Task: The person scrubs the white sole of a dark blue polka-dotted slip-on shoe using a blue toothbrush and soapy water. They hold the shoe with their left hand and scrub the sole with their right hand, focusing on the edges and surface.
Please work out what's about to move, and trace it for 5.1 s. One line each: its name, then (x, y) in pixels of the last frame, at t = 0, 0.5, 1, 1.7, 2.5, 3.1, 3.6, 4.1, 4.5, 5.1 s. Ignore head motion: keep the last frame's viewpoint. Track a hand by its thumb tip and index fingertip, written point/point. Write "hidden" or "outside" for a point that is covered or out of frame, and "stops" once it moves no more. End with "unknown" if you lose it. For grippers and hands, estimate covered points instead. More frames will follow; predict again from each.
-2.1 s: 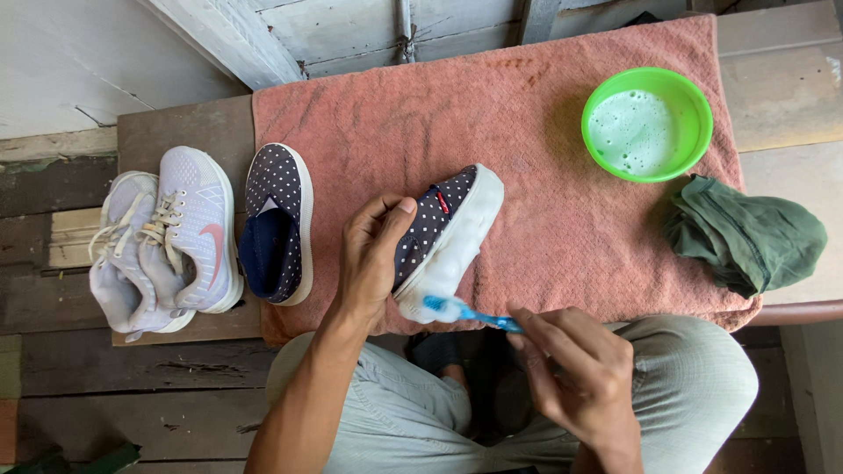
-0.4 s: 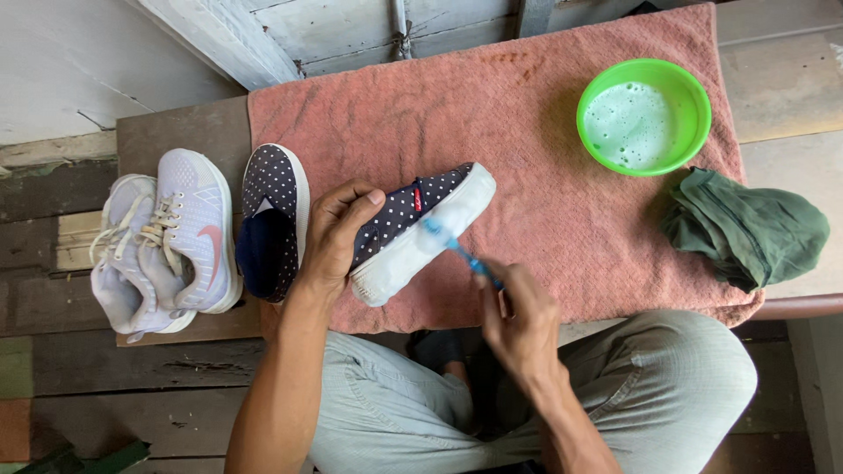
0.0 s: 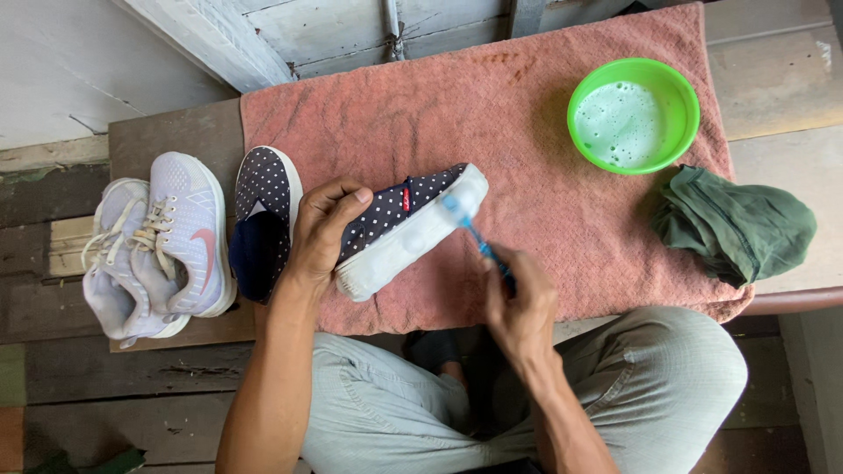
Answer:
blue toothbrush: (482, 245) (493, 235) (488, 233) (468, 250) (481, 238) (492, 230) (496, 229) (498, 229) (503, 223) (504, 223)
left hand: (369, 193)/(371, 210) (359, 189)/(361, 203) (357, 192)/(356, 206) (358, 201)/(357, 212) (347, 197)/(347, 210) (345, 195)/(343, 208) (344, 196)/(343, 207) (347, 197)/(347, 207) stops
right hand: (486, 259)/(486, 248) (496, 250)/(495, 236) (490, 248)/(490, 238) (470, 265)/(470, 251) (484, 254)/(481, 245) (496, 243)/(493, 235) (502, 242)/(497, 235) (505, 245)/(502, 238) (508, 239)/(505, 232) (510, 243)/(507, 233)

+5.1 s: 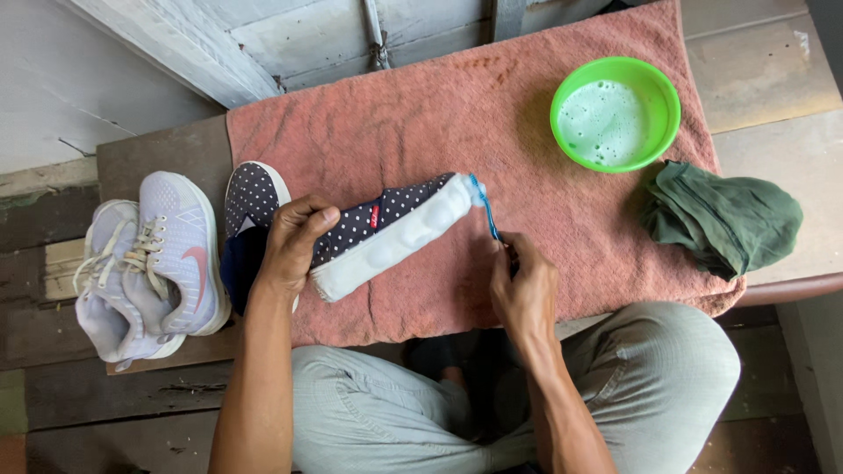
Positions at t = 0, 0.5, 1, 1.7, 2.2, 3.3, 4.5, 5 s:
right hand: (500, 247)/(497, 237) (496, 242)/(494, 233) (502, 237)/(499, 227) (501, 244)/(497, 235) (494, 250)/(491, 241) (489, 252)/(488, 243) (495, 253)/(489, 245) (509, 259)/(493, 262)

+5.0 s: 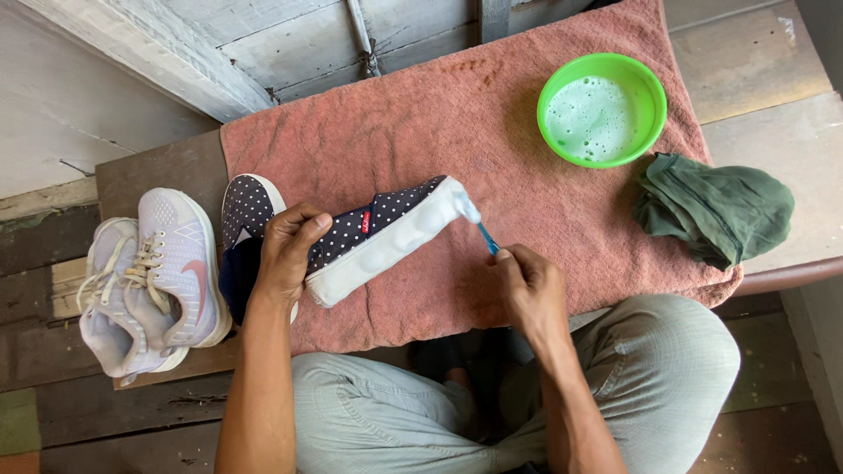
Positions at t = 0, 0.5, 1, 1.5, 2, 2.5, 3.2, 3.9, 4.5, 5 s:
blue toothbrush: (490, 242) (486, 223) (484, 227) (473, 245) (472, 241) (479, 228) (475, 244) (473, 243) (474, 243) (481, 234)
right hand: (503, 257)/(487, 261) (494, 239)/(485, 228) (490, 245)/(487, 238) (479, 262)/(475, 254) (481, 257)/(477, 252) (484, 246)/(483, 238) (481, 260)/(480, 252) (479, 261)/(479, 249) (481, 261)/(478, 251) (487, 253)/(485, 244)

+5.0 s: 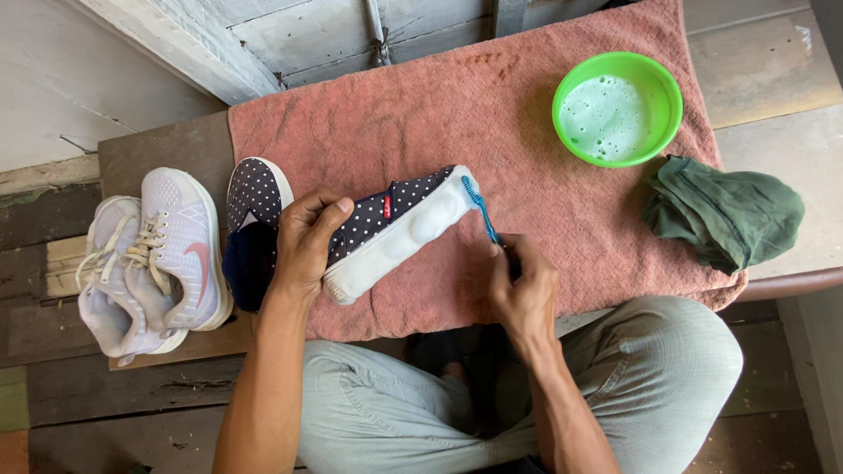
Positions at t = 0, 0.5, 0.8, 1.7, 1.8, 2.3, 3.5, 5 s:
dark blue polka-dotted slip-on shoe: (393, 230) (393, 233) (393, 231) (392, 231) (396, 231) (405, 237) (425, 233) (440, 230)
blue toothbrush: (490, 229) (479, 241) (459, 264) (461, 259) (471, 250) (459, 279) (476, 292) (506, 274)
left hand: (352, 200)/(352, 214) (352, 201)/(354, 217) (355, 201)/(356, 217) (353, 201)/(356, 216) (357, 201)/(357, 215) (368, 200)/(375, 214) (397, 186)/(402, 210) (417, 183)/(430, 198)
right hand: (495, 249)/(494, 240) (485, 259)/(485, 251) (463, 280)/(459, 271) (468, 275)/(467, 265) (473, 264)/(472, 256) (460, 295)/(456, 286) (482, 309)/(480, 295) (522, 282)/(530, 271)

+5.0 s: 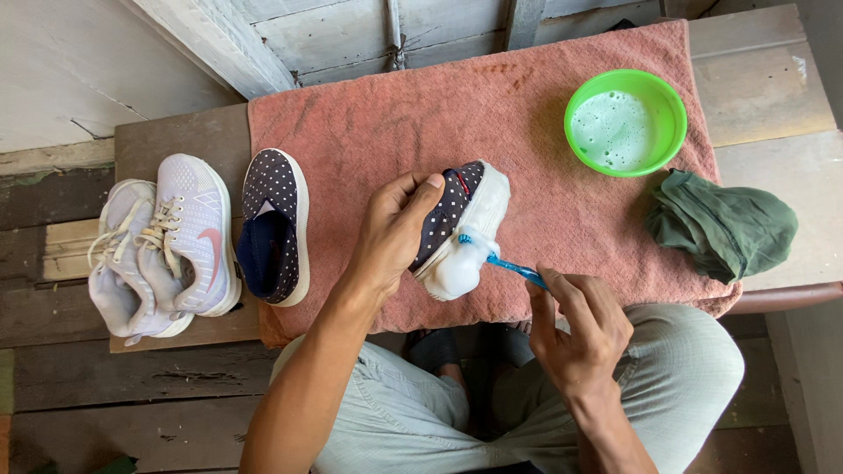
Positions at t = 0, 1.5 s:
blue toothbrush: (519, 270) (504, 313)
right hand: (533, 279)/(542, 268) (523, 328)/(528, 311)

